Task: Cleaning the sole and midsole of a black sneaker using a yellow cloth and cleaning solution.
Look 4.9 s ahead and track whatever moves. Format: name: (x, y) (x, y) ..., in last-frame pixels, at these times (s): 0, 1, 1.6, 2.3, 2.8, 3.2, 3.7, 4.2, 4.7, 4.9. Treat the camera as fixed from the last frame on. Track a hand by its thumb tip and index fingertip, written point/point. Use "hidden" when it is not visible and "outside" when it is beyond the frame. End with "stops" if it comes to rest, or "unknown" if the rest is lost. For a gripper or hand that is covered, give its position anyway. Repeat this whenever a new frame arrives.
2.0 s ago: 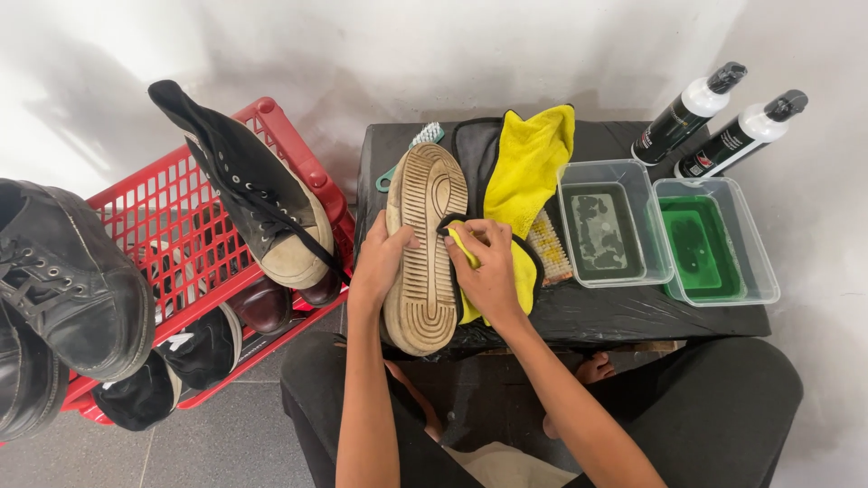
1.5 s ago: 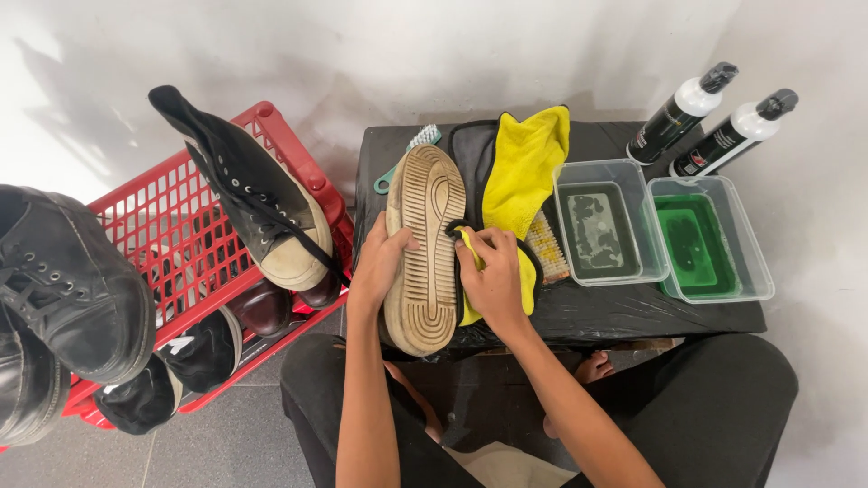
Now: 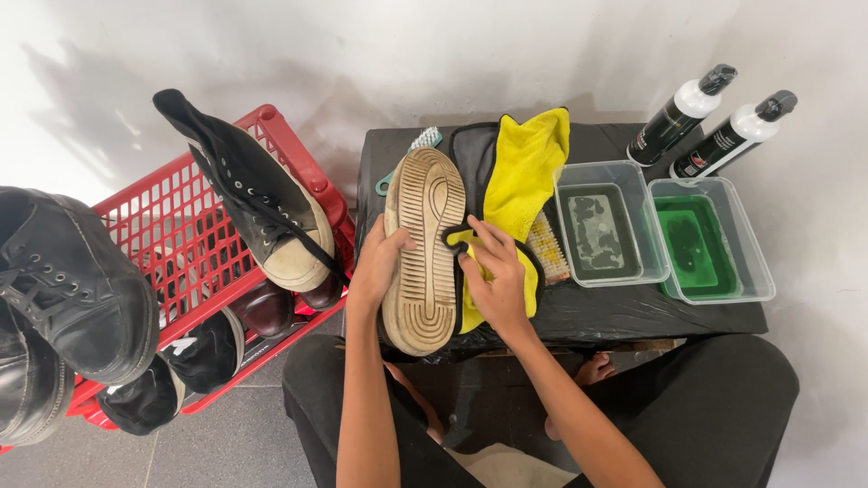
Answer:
right hand: (464, 253)/(456, 242) (461, 252)/(451, 242) (454, 257)/(444, 247) (458, 250)/(446, 248) (480, 239)/(469, 239) (456, 251)/(450, 236) (461, 250)/(453, 233) (490, 243)/(476, 227) (469, 247)/(452, 231) (476, 249)/(461, 231)

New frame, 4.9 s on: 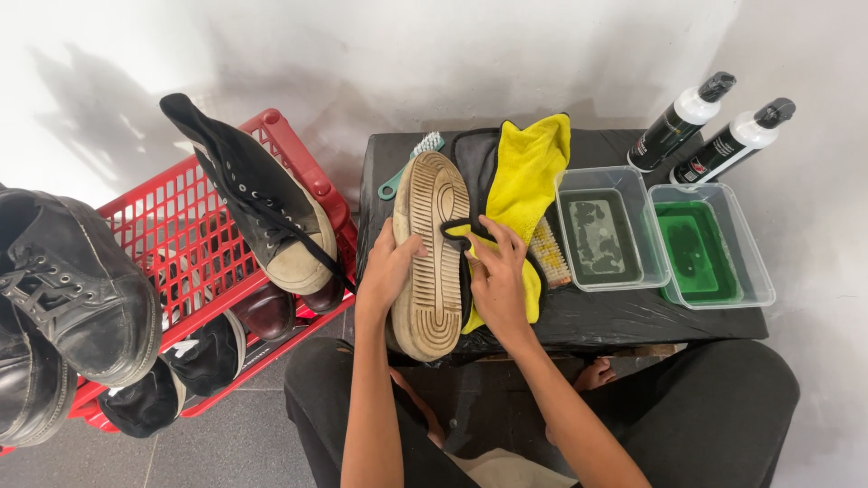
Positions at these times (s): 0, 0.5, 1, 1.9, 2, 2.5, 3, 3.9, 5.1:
yellow cloth with black trim: (496, 275) (498, 278) (498, 275) (482, 274) (481, 273) (468, 248) (478, 263) (484, 269) (488, 258)
left hand: (425, 251)/(417, 225) (426, 251)/(417, 226) (424, 251)/(414, 225) (395, 217)/(402, 213) (386, 207)/(409, 199) (364, 209)/(402, 220) (359, 218)/(408, 222) (398, 200)/(412, 216) (462, 240)/(419, 217)
right hand: (478, 253)/(464, 235) (479, 245)/(468, 242) (476, 252)/(464, 232) (435, 284)/(413, 264) (433, 285)/(410, 267) (409, 252)/(393, 244) (418, 270)/(400, 263) (429, 296)/(418, 265) (452, 236)/(447, 204)

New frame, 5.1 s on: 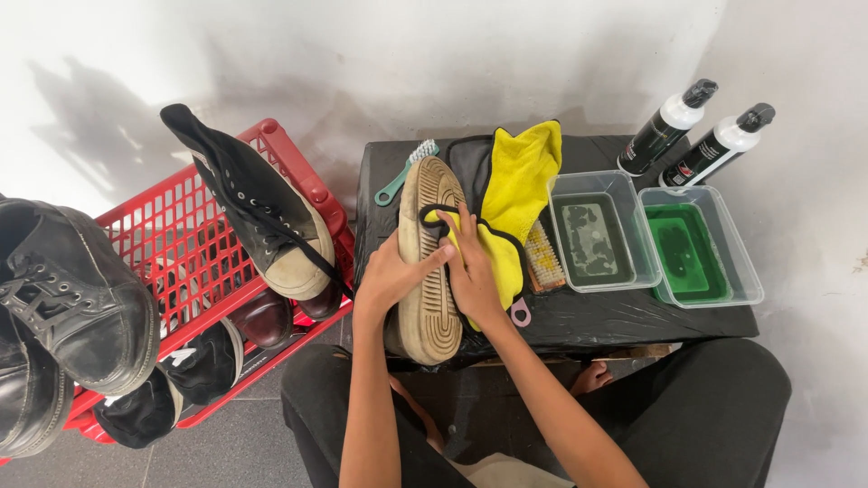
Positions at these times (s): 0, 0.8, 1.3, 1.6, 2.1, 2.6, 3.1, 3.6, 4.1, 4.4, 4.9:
sneaker with beige sole: (429, 260) (418, 250) (408, 246) (414, 254) (414, 238) (414, 238) (432, 250) (422, 244) stops
yellow cloth with black trim: (483, 262) (468, 298) (451, 294) (450, 281) (446, 284) (460, 272) (463, 228) (452, 256) (460, 254) (468, 250) (459, 259)
left hand: (457, 244)/(415, 223) (412, 228)/(413, 231) (399, 220)/(409, 221) (404, 237)/(407, 230) (396, 238)/(418, 219) (401, 236)/(414, 215) (415, 240)/(422, 221) (404, 237)/(411, 229) (404, 230)/(405, 221) (410, 229)/(406, 220) (412, 229)/(407, 220)
right hand: (447, 241)/(441, 209) (422, 323)/(414, 302) (423, 260)/(450, 210) (449, 219)/(479, 191) (464, 229)/(480, 166) (480, 212)/(469, 250) (465, 186)/(475, 170) (436, 275)/(464, 224) (442, 288)/(441, 238) (460, 260)/(452, 244) (436, 299)/(432, 261)

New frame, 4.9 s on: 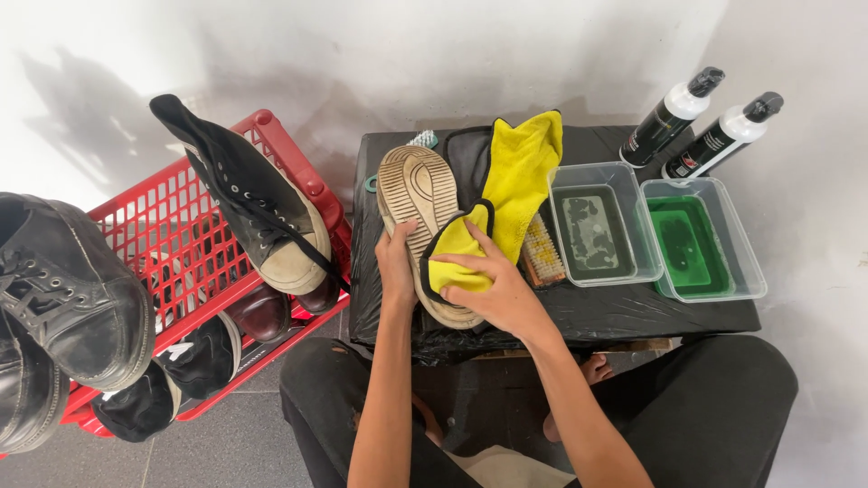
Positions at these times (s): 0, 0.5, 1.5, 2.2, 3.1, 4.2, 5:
sneaker with beige sole: (427, 237) (428, 238) (425, 242) (429, 247) (447, 255) stops
yellow cloth with black trim: (458, 253) (457, 255) (476, 247) (465, 237) (501, 245) (492, 258) (483, 256)
left hand: (411, 222)/(407, 213) (415, 220)/(413, 213) (405, 227)/(412, 216) (413, 228)/(419, 223) (433, 240)/(438, 226) (429, 244)/(440, 223) (425, 234)/(450, 222)
right hand: (435, 293)/(432, 255) (443, 296)/(442, 259) (470, 238)/(472, 232) (462, 230)/(458, 216) (482, 241)/(498, 195) (486, 229)/(489, 195) (472, 244)/(487, 206)

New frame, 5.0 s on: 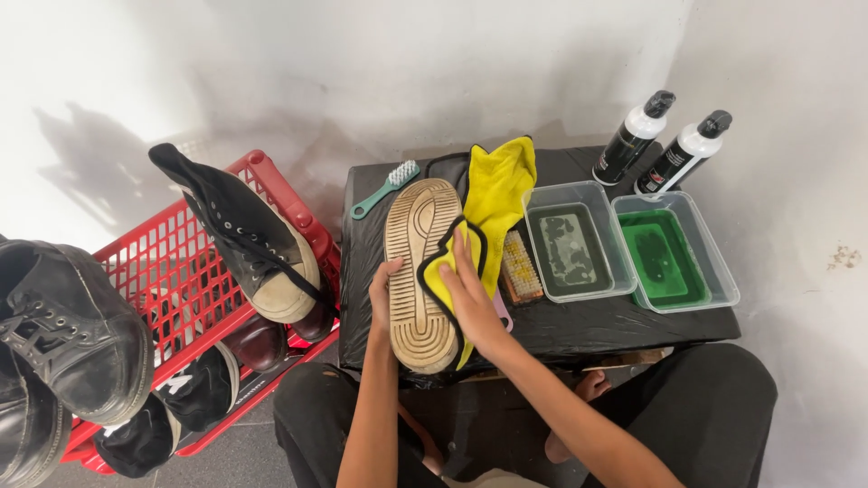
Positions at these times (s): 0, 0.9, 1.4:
yellow cloth with black trim: (454, 272) (458, 301) (448, 301)
left hand: (403, 255)/(427, 242) (401, 257)/(418, 243) (396, 255)/(410, 251)
right hand: (441, 262)/(456, 225) (451, 368)/(414, 316) (430, 372)/(405, 325)

